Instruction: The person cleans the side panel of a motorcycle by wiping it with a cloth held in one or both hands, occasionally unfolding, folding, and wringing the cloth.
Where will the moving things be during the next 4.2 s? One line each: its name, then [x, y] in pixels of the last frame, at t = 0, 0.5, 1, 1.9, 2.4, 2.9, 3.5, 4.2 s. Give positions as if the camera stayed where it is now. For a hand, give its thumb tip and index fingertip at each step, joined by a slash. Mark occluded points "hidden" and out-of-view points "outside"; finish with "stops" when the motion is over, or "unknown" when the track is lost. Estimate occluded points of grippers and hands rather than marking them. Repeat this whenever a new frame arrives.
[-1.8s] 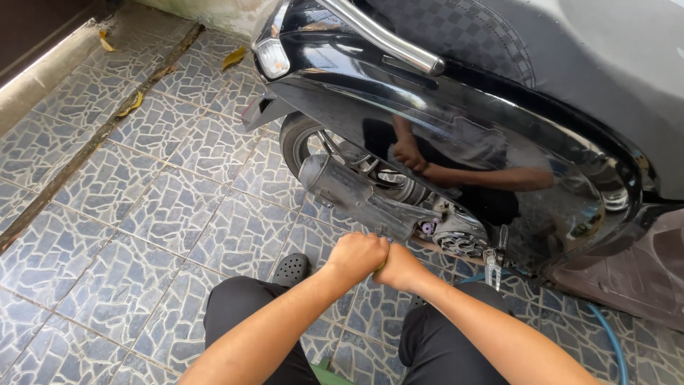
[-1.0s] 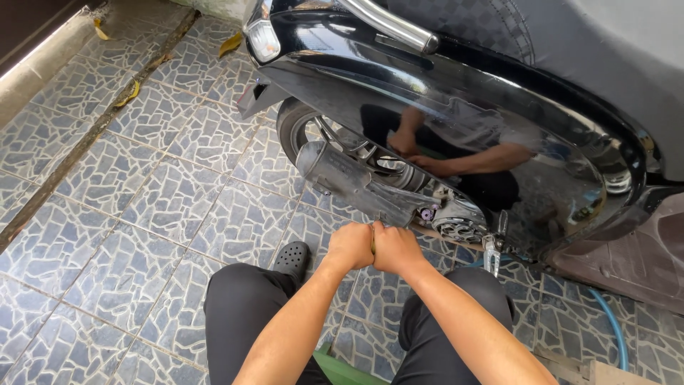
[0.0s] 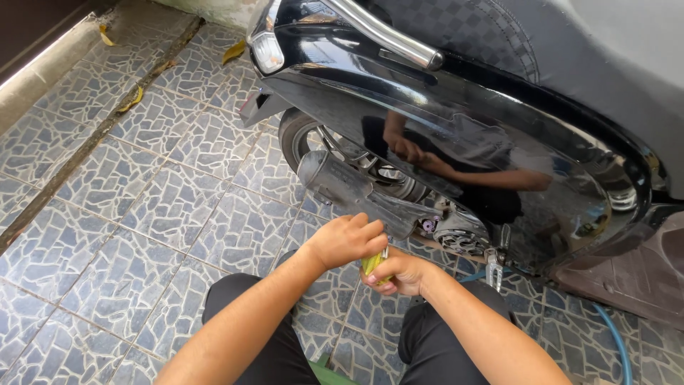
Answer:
yellow-green cloth: [376, 265] [369, 254] [371, 247] [370, 235] [379, 232] [378, 222] [387, 209] [505, 120]
left hand: [376, 232]/[375, 238] [366, 235]/[369, 235] [362, 233]/[367, 231] [347, 240]/[352, 224] [353, 241]/[360, 221] [371, 240]/[372, 198] [374, 211]/[384, 201] [474, 138]/[503, 118]
right hand: [376, 281]/[363, 265] [362, 265]/[369, 256] [365, 256]/[373, 250] [358, 247]/[367, 223] [373, 236]/[375, 216] [380, 229]/[382, 212] [395, 216]/[407, 191] [485, 151]/[506, 117]

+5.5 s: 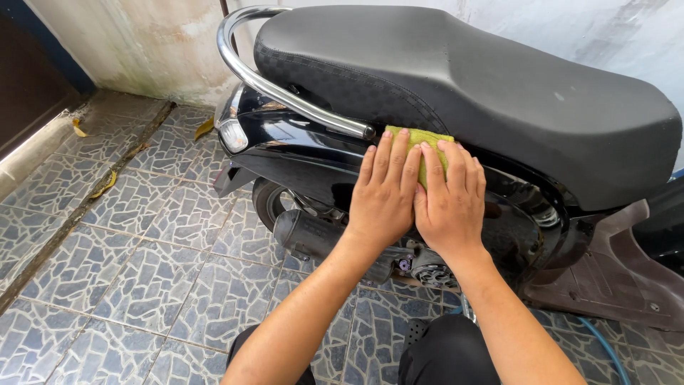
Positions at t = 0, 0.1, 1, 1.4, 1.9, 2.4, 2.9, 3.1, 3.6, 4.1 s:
yellow-green cloth: [421, 152] [429, 156] [382, 158] [341, 158] [308, 151] [274, 123] [273, 119] [268, 126] [268, 119] [267, 109]
left hand: [416, 181]/[419, 143] [425, 187]/[430, 150] [372, 191]/[372, 151] [336, 187]/[330, 143] [342, 183]/[320, 135] [294, 139]/[266, 99] [287, 131]/[256, 100] [288, 141]/[255, 109] [283, 131]/[252, 102] [288, 118]/[249, 93]
right hand: [415, 180]/[424, 144] [422, 184]/[434, 150] [370, 188]/[379, 157] [325, 202]/[333, 162] [302, 189]/[310, 153] [307, 163]/[306, 128] [307, 157]/[308, 122] stops

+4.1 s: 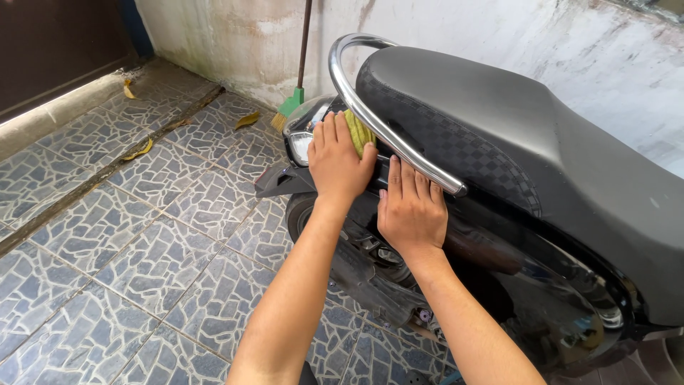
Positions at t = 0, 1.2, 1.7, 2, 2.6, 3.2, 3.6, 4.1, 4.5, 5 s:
yellow-green cloth: [355, 133] [373, 156] [385, 187] [386, 167] [359, 156] [349, 154] [329, 186] [319, 179] [306, 156] [303, 148]
left hand: [373, 146]/[341, 113] [399, 177]/[380, 134] [411, 211]/[390, 166] [409, 182]/[391, 144] [369, 167]/[355, 135] [362, 164]/[343, 135] [348, 198]/[316, 171] [334, 186]/[305, 162] [313, 166]/[298, 140] [308, 154]/[293, 133]
right hand: [386, 189]/[397, 157] [417, 220]/[435, 180] [418, 218]/[433, 179] [419, 213]/[432, 178] [394, 202]/[384, 167] [372, 185]/[376, 150] [359, 186]/[361, 149] [355, 185]/[349, 150] [334, 188]/[322, 152] [328, 183]/[320, 149]

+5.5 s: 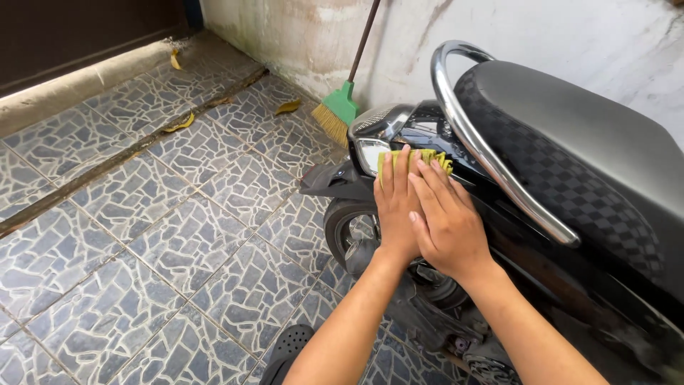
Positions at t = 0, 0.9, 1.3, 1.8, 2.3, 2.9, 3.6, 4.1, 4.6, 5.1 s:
yellow-green cloth: [413, 167] [472, 209] [582, 304] outside outside outside outside outside outside outside
left hand: [426, 191]/[419, 151] [474, 246]/[463, 199] [556, 334]/[589, 297] outside outside outside outside outside outside outside
right hand: [411, 210]/[411, 173] [489, 249]/[491, 215] [594, 350]/[605, 322] outside outside [655, 380]/outside outside outside outside outside

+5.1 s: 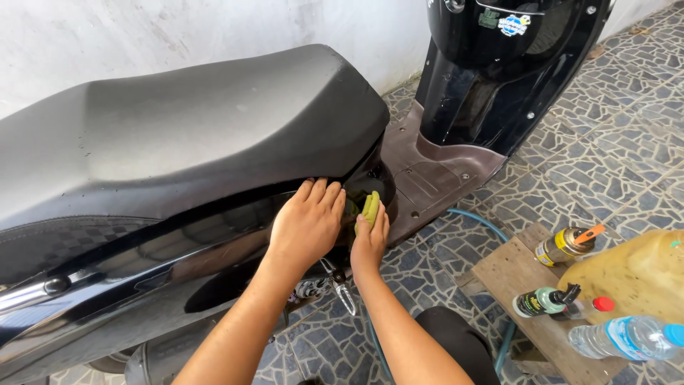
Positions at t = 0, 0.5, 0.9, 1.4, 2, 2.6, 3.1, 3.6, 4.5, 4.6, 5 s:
yellow-green cloth: [370, 210] [364, 208] [357, 218] [364, 222] [370, 226] [368, 224] [366, 219] [366, 217] [365, 234] stops
left hand: [338, 213]/[340, 188] [336, 212]/[338, 188] [333, 212]/[338, 188] [344, 225]/[349, 194] [354, 231]/[360, 207] [356, 228]/[359, 208] [356, 229]/[359, 209] [357, 231]/[357, 210] [357, 230]/[358, 210] [356, 230]/[359, 210] [354, 233]/[359, 215]
right hand: [359, 216]/[377, 199] [353, 217]/[373, 197] [342, 228]/[369, 203] [352, 231]/[373, 212] [361, 233]/[378, 218] [358, 232]/[373, 214] [356, 227]/[370, 207] [361, 224]/[373, 207] [353, 247]/[371, 224] stops

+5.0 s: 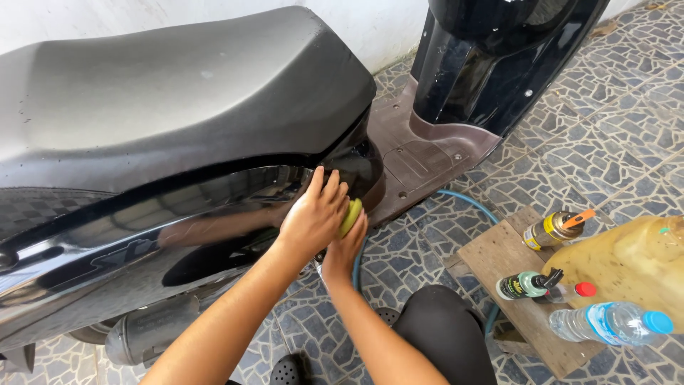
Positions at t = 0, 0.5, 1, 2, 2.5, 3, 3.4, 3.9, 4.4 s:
yellow-green cloth: [351, 216] [351, 220] [351, 219] [352, 217] [365, 177] [364, 156] [372, 152] [367, 160] [364, 162]
left hand: [338, 215]/[343, 197] [337, 219]/[344, 200] [336, 219]/[343, 201] [342, 221]/[344, 203] [339, 188]/[345, 167] [338, 179]/[346, 159] stops
right hand: [333, 227]/[358, 210] [321, 239]/[363, 210] [309, 256]/[356, 221] [315, 238]/[359, 210] [330, 200]/[345, 167] [353, 164]/[373, 144] [364, 157]/[380, 140] [368, 162]/[379, 145] [364, 166]/[376, 148]

